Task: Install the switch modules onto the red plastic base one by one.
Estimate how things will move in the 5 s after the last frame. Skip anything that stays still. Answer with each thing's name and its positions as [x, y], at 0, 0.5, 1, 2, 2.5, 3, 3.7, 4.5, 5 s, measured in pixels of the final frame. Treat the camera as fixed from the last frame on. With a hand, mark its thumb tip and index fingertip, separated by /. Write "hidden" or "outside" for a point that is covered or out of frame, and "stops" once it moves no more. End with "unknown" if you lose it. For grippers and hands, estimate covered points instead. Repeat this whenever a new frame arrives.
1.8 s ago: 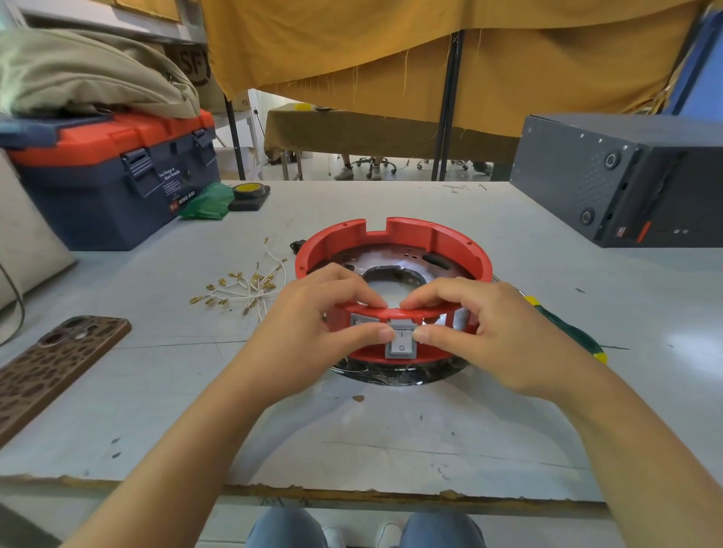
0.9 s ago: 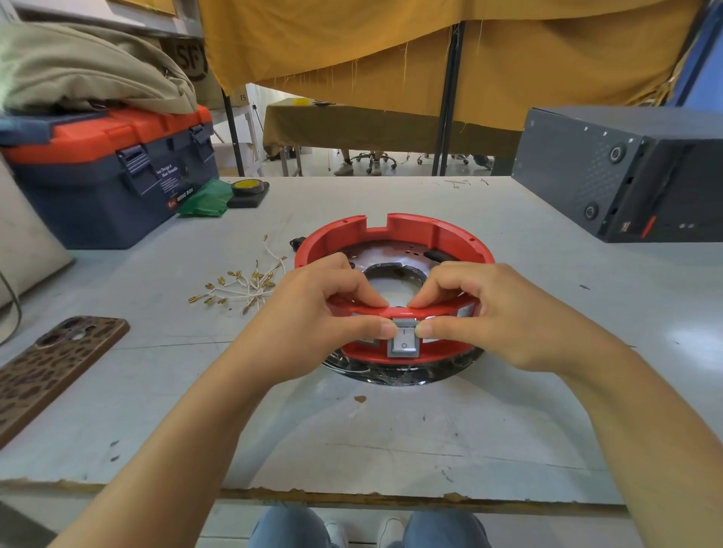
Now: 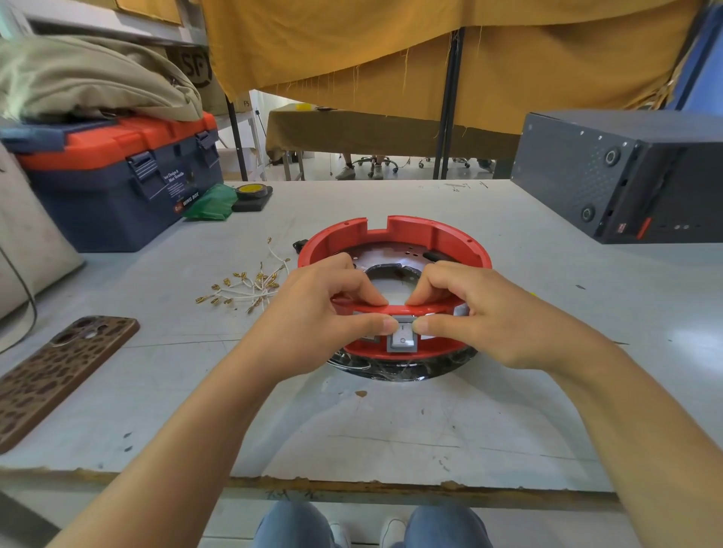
round red plastic base: [395, 294] [393, 295] [393, 295] [392, 298] [392, 297] [393, 298] [395, 306] [392, 332] [393, 334]
gray rocker switch module: [403, 336] [401, 338] [404, 337] [402, 332] [402, 331] [402, 333] [397, 343] [352, 384] [350, 396]
left hand: [399, 321]/[389, 308] [400, 323]/[386, 312] [403, 319]/[386, 312] [391, 347]/[383, 310] [397, 342]/[382, 313] [391, 333]/[381, 314] [389, 318]/[374, 326] [365, 227]/[372, 229] [391, 237]/[393, 238]
right hand: [409, 319]/[405, 312] [400, 318]/[400, 313] [401, 314]/[403, 314] [407, 345]/[401, 313] [404, 342]/[411, 307] [408, 335]/[413, 311] [411, 309]/[409, 319] [440, 240]/[425, 241] [452, 241]/[426, 240]

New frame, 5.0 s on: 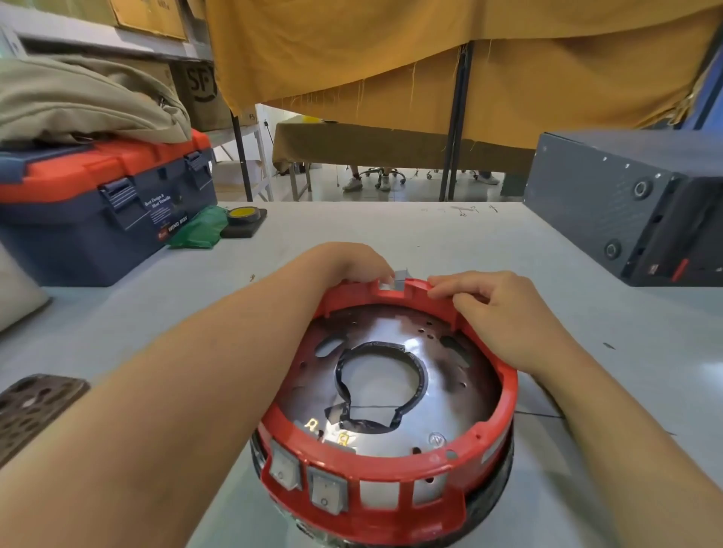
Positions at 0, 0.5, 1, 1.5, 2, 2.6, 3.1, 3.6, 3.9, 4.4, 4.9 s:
round red plastic base: [384, 407] [384, 402] [384, 408] [374, 428] [365, 405] [364, 411] [368, 401] [367, 404] [367, 399] stops
gray rocker switch module: [328, 490] [327, 489] [332, 476] [327, 495] [329, 463] hidden hidden [330, 447] [330, 440] [330, 435] [328, 432]
gray rocker switch module: [377, 266] [382, 254] [364, 260] [325, 326] [354, 421] [378, 484] [380, 464] [379, 462] [379, 460] stops
left hand: [387, 279]/[390, 277] [383, 240]/[390, 246] [369, 272]/[369, 246] [330, 344]/[345, 299] [358, 464]/[375, 376] [386, 516]/[387, 440] [380, 486]/[380, 424] [375, 468]/[368, 409] [373, 456]/[365, 412] [371, 451]/[362, 424] [370, 440]/[361, 420]
right hand: [456, 294]/[425, 292] [456, 298]/[422, 294] [419, 317]/[403, 302] [416, 498]/[405, 464] [384, 425]/[379, 417] [382, 485]/[378, 414] [377, 463]/[371, 415] [376, 460]/[375, 424] [380, 461]/[385, 423] [389, 444]/[392, 429] [386, 433]/[392, 427]

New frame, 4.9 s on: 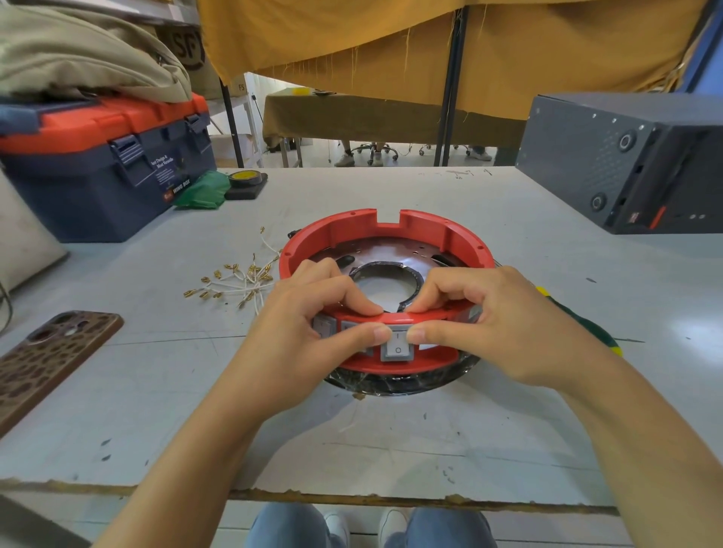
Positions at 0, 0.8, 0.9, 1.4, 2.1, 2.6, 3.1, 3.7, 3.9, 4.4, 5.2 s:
round red plastic base: [387, 297] [387, 298] [388, 298] [388, 298] [388, 304] [383, 312] [383, 321] [383, 316] [381, 315] [384, 300] [377, 290]
gray rocker switch module: [354, 327] [357, 336] [357, 336] [357, 337] [358, 357] [342, 359] [328, 377] [328, 377] [326, 378] [322, 329] [351, 326]
gray rocker switch module: [396, 343] [397, 340] [397, 341] [396, 340] [394, 352] [382, 365] [369, 389] [367, 387] [365, 387] [354, 341] hidden
gray rocker switch module: hidden hidden hidden hidden hidden hidden hidden hidden [403, 202] [393, 204] [379, 272]
left hand: [392, 325]/[382, 317] [400, 366]/[380, 314] [397, 368]/[380, 316] [386, 357]/[377, 318] [386, 324]/[373, 331] [390, 227]/[388, 236] [411, 218]/[421, 218] [396, 225]/[409, 226] [413, 195]/[412, 188] [402, 212]/[404, 173] [379, 297]/[377, 245]
right hand: [403, 328]/[408, 323] [401, 363]/[407, 328] [400, 363]/[407, 326] [399, 356]/[408, 327] [413, 337]/[405, 332] [438, 236]/[423, 210] [451, 235]/[432, 218] [448, 235]/[429, 218] [451, 242]/[425, 217] [464, 235]/[445, 220] [385, 258]/[376, 249]

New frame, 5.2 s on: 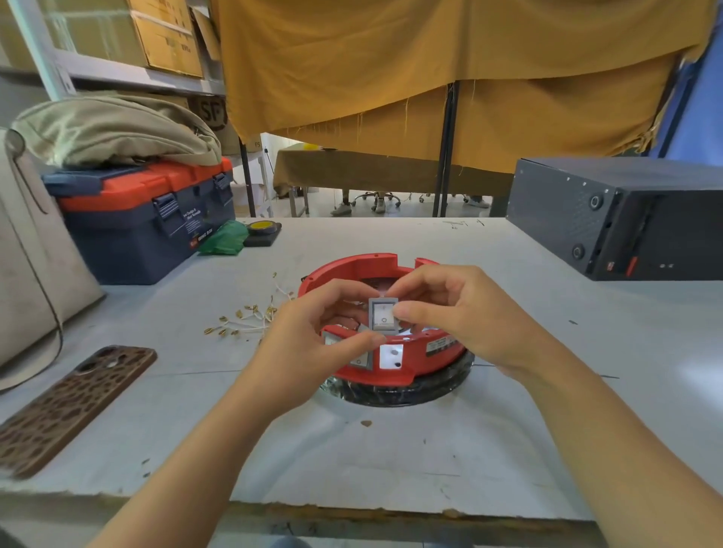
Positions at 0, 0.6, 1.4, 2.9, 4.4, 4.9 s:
round red plastic base: [382, 328] [382, 328] [388, 329] [386, 328] [388, 329] [391, 355]
gray rocker switch module: [361, 359] [347, 350] [330, 339] hidden [337, 354] [379, 401]
gray rocker switch module: hidden hidden hidden [360, 350] [360, 356] [417, 401]
gray rocker switch module: [384, 314] [383, 364] [394, 360] [391, 362] [392, 359] [450, 392]
left hand: [384, 335]/[383, 292] [385, 370]/[388, 340] [398, 376]/[398, 356] [388, 353]/[388, 330] [381, 365]/[379, 333] [327, 296]/[334, 271]
right hand: [390, 303]/[382, 296] [396, 322]/[386, 321] [398, 369]/[382, 333] [393, 355]/[402, 343] [395, 366]/[406, 336] [422, 331]/[433, 346]

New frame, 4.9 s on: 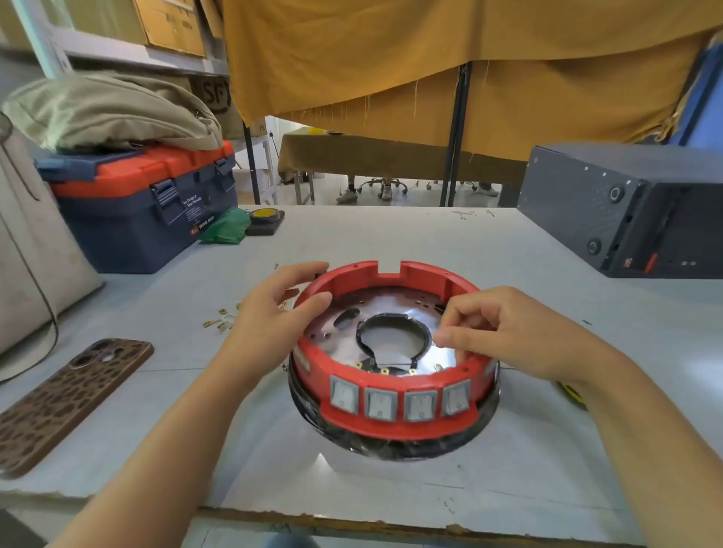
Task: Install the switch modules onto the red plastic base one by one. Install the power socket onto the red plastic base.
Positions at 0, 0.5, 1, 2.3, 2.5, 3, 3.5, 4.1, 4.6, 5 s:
round red plastic base: [394, 356] [397, 367] [390, 365] [383, 365] stops
gray rocker switch module: [381, 404] [391, 433] hidden hidden hidden hidden hidden hidden hidden hidden
gray rocker switch module: [420, 406] [433, 431] hidden hidden hidden hidden hidden hidden hidden hidden
gray rocker switch module: [456, 397] [469, 418] hidden hidden hidden hidden hidden hidden hidden hidden
black power socket: hidden [317, 265] [317, 272] [378, 246] [383, 242] [383, 244] [384, 241] [384, 255] [377, 265] [377, 267]
left hand: [328, 291]/[335, 265] [313, 297]/[326, 273] [307, 275]/[324, 265] [373, 258]/[388, 235] [385, 263]/[387, 235] [391, 261]/[398, 230] [386, 253]/[396, 234] [379, 259]/[388, 247] [371, 268]/[383, 257] [373, 267]/[382, 260]
right hand: [428, 333]/[439, 348] [420, 273]/[415, 254] [424, 276]/[404, 268] [424, 275]/[408, 271] stops

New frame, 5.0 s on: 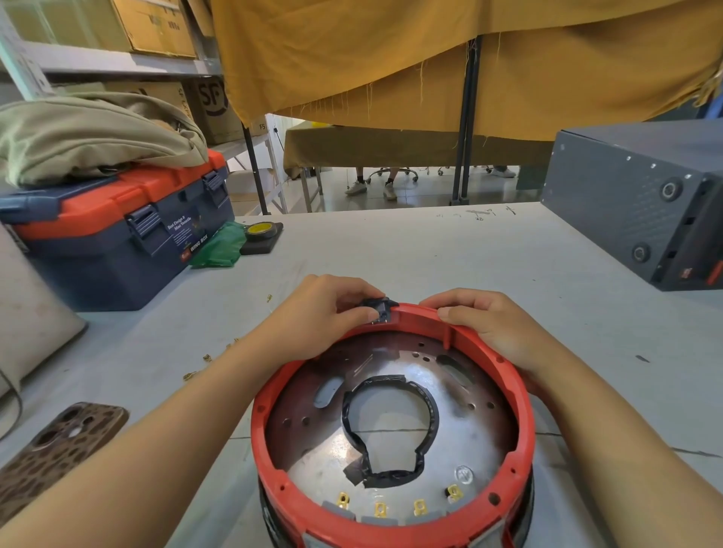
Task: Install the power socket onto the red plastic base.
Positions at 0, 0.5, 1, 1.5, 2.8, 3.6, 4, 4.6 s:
round red plastic base: [392, 432] [392, 433] [393, 433] [392, 434] [394, 436] [404, 419] [417, 413] hidden
gray rocker switch module: hidden hidden hidden outside [378, 543] [322, 475] [337, 469] hidden
gray rocker switch module: hidden hidden hidden outside [432, 541] [362, 499] [379, 493] hidden
gray rocker switch module: hidden hidden [491, 545] [485, 540] [479, 523] [410, 509] [427, 507] hidden
black power socket: [380, 310] [379, 312] [378, 316] [378, 316] [380, 315] [421, 309] [425, 307] hidden
left hand: [374, 308]/[386, 297] [376, 310]/[385, 296] [375, 312]/[385, 303] [373, 312]/[384, 299] [349, 302]/[364, 286] [297, 310]/[310, 301] [270, 344]/[277, 337] unknown
right hand: [438, 313]/[419, 310] [437, 316]/[419, 312] [438, 315]/[419, 311] [438, 315]/[419, 312] [436, 323]/[419, 312] [451, 328]/[425, 306] [455, 326]/[427, 303] unknown

